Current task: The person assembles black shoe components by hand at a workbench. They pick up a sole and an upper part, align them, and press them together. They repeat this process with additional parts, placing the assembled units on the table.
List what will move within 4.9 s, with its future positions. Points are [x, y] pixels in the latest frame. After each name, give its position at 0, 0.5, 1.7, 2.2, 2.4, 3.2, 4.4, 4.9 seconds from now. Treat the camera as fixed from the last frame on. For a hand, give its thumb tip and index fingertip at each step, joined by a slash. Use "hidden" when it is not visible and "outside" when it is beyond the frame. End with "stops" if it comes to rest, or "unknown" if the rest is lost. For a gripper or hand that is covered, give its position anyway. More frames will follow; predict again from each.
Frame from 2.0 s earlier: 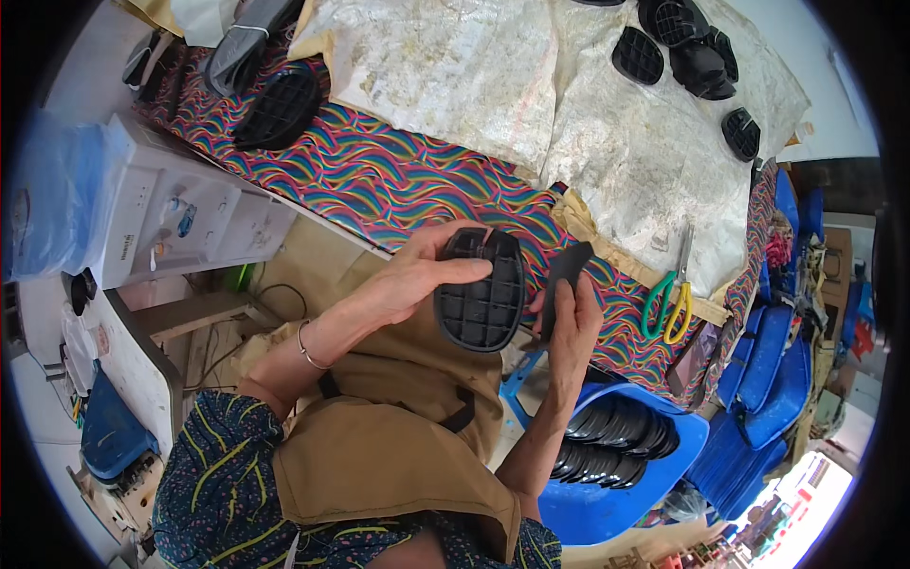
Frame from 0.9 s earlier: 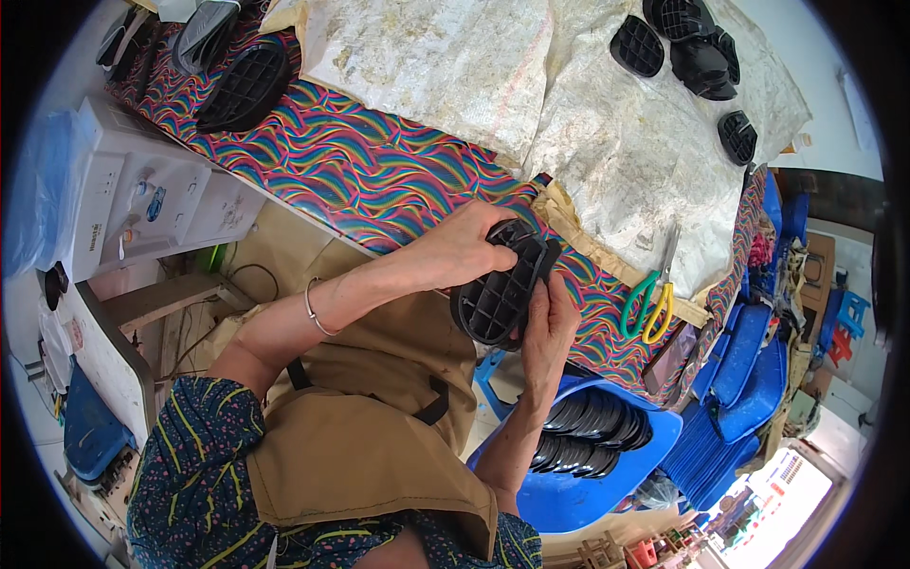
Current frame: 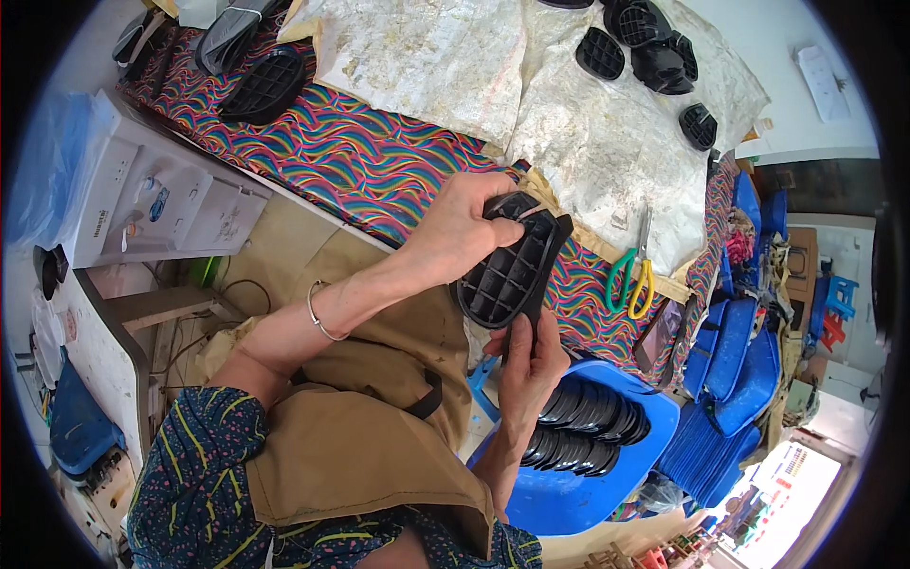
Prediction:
black plastic heel piece with grid ribs: [503, 267] [516, 280] [469, 253] [462, 250] [477, 253] [477, 265] [491, 262] [485, 279]
black wrapping strip: [542, 279] [552, 293] [490, 269] [479, 246] [483, 246] [492, 302] [494, 287] [498, 287]
left hand: [515, 234]/[522, 220] [531, 241]/[541, 224] [476, 265]/[486, 232] [464, 219]/[483, 177] [478, 274]/[495, 247] [474, 302]/[482, 261] [483, 281]/[511, 233] [460, 269]/[522, 282]
right hand: [523, 319]/[518, 304] [521, 340]/[516, 323] [508, 290]/[518, 265] [509, 284]/[521, 255] [503, 291]/[522, 260] [508, 340]/[530, 335] [505, 292]/[504, 290] [510, 275]/[501, 280]

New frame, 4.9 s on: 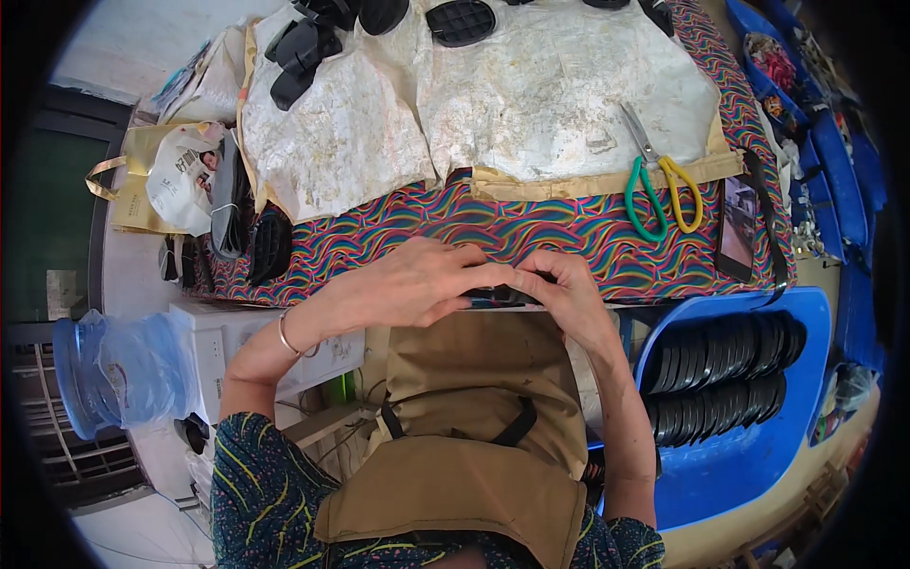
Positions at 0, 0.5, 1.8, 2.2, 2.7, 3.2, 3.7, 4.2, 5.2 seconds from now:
black plastic heel piece with grid ribs: [486, 294] [449, 286] [415, 367] [432, 357] [513, 309] [512, 289] [483, 297] [494, 312] [547, 327]
black wrapping strip: [503, 294] [486, 287] [448, 299] [467, 280] [495, 256] [494, 230] [468, 225] [487, 250] [542, 242]
left hand: [457, 300]/[514, 279] [444, 297]/[476, 270] [416, 345]/[376, 285] [428, 324]/[395, 257] [493, 297]/[478, 249] [486, 272]/[469, 226] [457, 273]/[425, 224] [481, 298]/[455, 252] [461, 288]/[522, 213]
right hand: [512, 277]/[513, 285] [488, 265]/[496, 278] [501, 390]/[509, 371] [515, 373]/[508, 359] [559, 322]/[540, 302] [545, 340]/[544, 304] [579, 321]/[542, 298] [541, 336]/[541, 330] [616, 312]/[588, 327]

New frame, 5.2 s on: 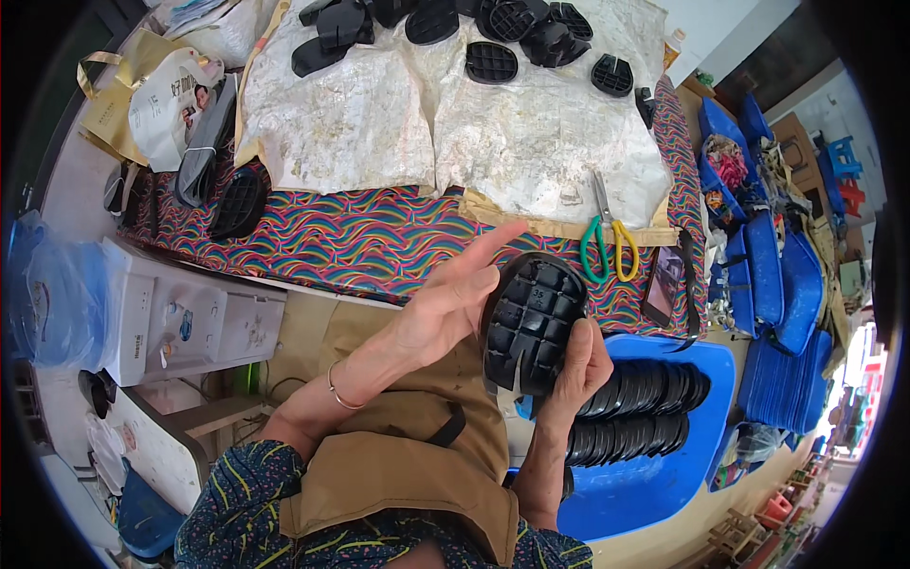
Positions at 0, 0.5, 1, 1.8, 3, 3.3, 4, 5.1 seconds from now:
black plastic heel piece with grid ribs: [532, 323] [569, 315] [545, 327] [505, 321] [485, 336] [485, 325] [493, 297] [492, 287]
black wrapping strip: [540, 257] [577, 255] [561, 268] [515, 263] [491, 290] [495, 273] [501, 238] [495, 233]
left hand: [493, 274]/[523, 234] [518, 316]/[530, 284] [518, 296]/[520, 279] [510, 321]/[516, 246] [498, 332]/[504, 260] [494, 317]/[492, 248] [505, 285]/[489, 218] [500, 279]/[469, 219]
right hand: [584, 319]/[556, 331] [618, 328]/[590, 315] [590, 338]/[569, 321] [541, 337]/[523, 321] [531, 319]/[526, 294] [542, 311]/[526, 282] [563, 301]/[539, 269] [529, 296]/[525, 311]

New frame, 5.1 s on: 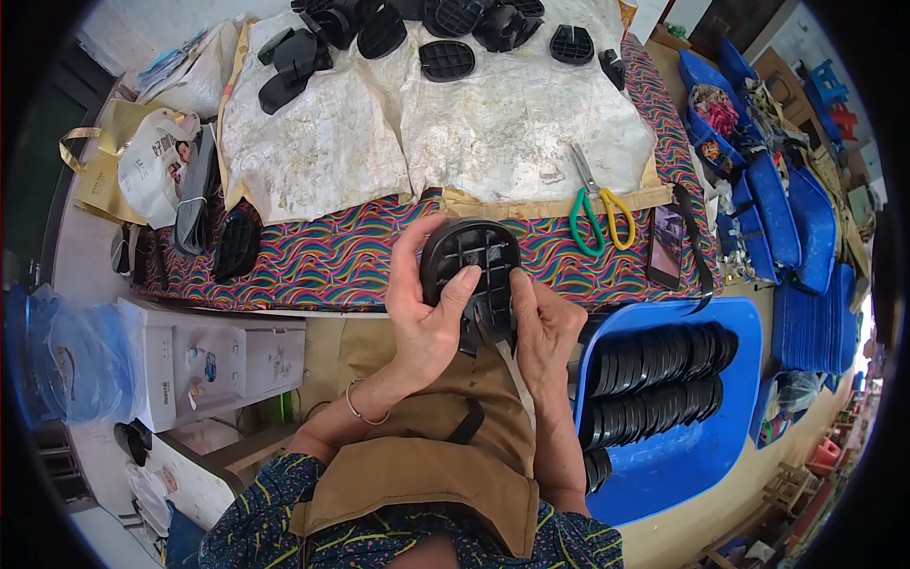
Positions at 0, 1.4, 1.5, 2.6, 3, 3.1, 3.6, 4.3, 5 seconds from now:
black plastic heel piece with grid ribs: [473, 279] [491, 267] [489, 269] [460, 273] [470, 268] [476, 265] [478, 257] [491, 261] [484, 252]
black wrapping strip: [466, 225] [501, 263] [499, 265] [460, 267] [475, 262] [478, 259] [480, 245] [471, 231] [485, 243]
left hand: [476, 270]/[435, 217] [469, 284]/[490, 246] [466, 282]/[489, 245] [466, 276]/[454, 213] [461, 273]/[459, 248] [461, 269]/[460, 241] [461, 252]/[434, 249] [485, 251]/[470, 218] [458, 256]/[485, 227]
right hand: [515, 281]/[516, 298] [523, 287]/[532, 253] [523, 285]/[534, 248] [472, 288]/[467, 250] [477, 282]/[478, 246] [477, 280]/[480, 245] [482, 259]/[482, 231] [530, 253]/[519, 235] [497, 244]/[499, 260]

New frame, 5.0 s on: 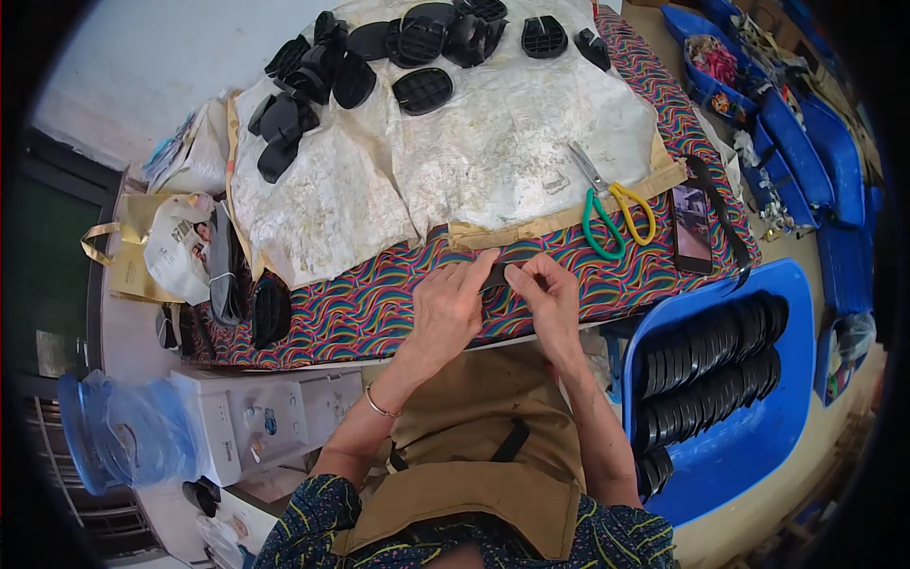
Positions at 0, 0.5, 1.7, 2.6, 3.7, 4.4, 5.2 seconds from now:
black plastic heel piece with grid ribs: [498, 282] [481, 272] [489, 277] [534, 343] [527, 341] [514, 356] [502, 388]
black wrapping strip: [498, 273] [489, 256] [492, 269] [517, 349] [521, 288] [514, 306] [508, 340]
left hand: [474, 290]/[493, 257] [465, 268]/[467, 250] [489, 273]/[491, 256] [502, 346]/[514, 335] [470, 321]/[494, 323] [481, 327]/[490, 327] [488, 348]/[498, 352]
right hand: [509, 271]/[516, 286] [539, 267]/[539, 269] [509, 279]/[520, 290] [581, 306]/[541, 324] [584, 338]/[555, 316] [562, 333]/[531, 325] [535, 354]/[533, 367]

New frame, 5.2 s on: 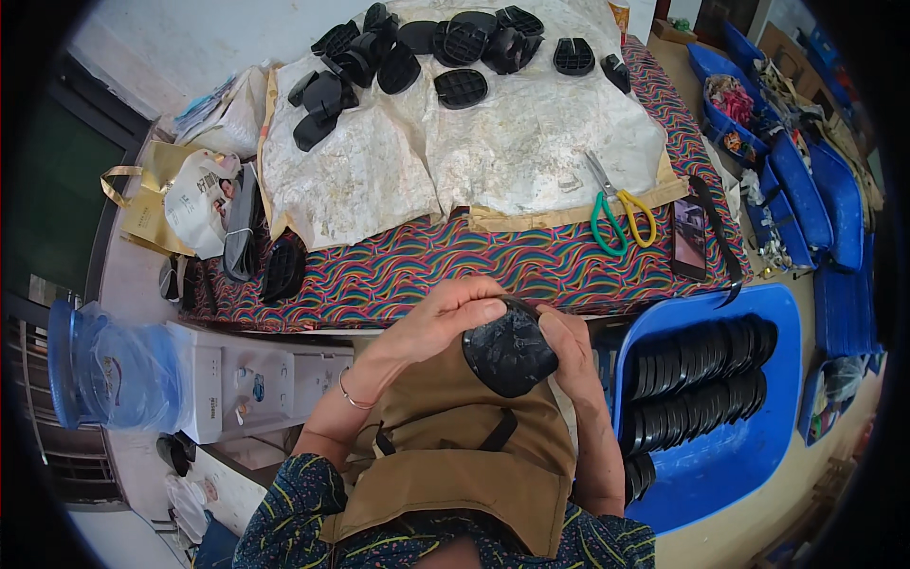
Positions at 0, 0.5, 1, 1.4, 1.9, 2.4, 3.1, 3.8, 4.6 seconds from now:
black plastic heel piece with grid ribs: [508, 349] [501, 351] [504, 328] [495, 324] [500, 301] [496, 335] [470, 378] [472, 391] [453, 384]
black wrapping strip: [518, 303] [507, 304] [499, 282] [460, 339] [466, 324] [456, 357] [420, 388] [427, 410] [407, 390]
left hand: [501, 305]/[507, 314] [508, 316]/[516, 315] [492, 308]/[523, 268] [474, 269]/[502, 252] [464, 241]/[510, 231] [420, 280]/[482, 269] [375, 319]/[462, 309] [393, 365]/[499, 326] [378, 322]/[440, 324]
right hand: [541, 318]/[537, 335] [535, 321]/[528, 339] [541, 305]/[513, 310] [534, 286]/[499, 289] [550, 284]/[522, 263] [473, 367]/[533, 295] [549, 372]/[514, 362] [522, 360]/[505, 309] [515, 396]/[494, 356]

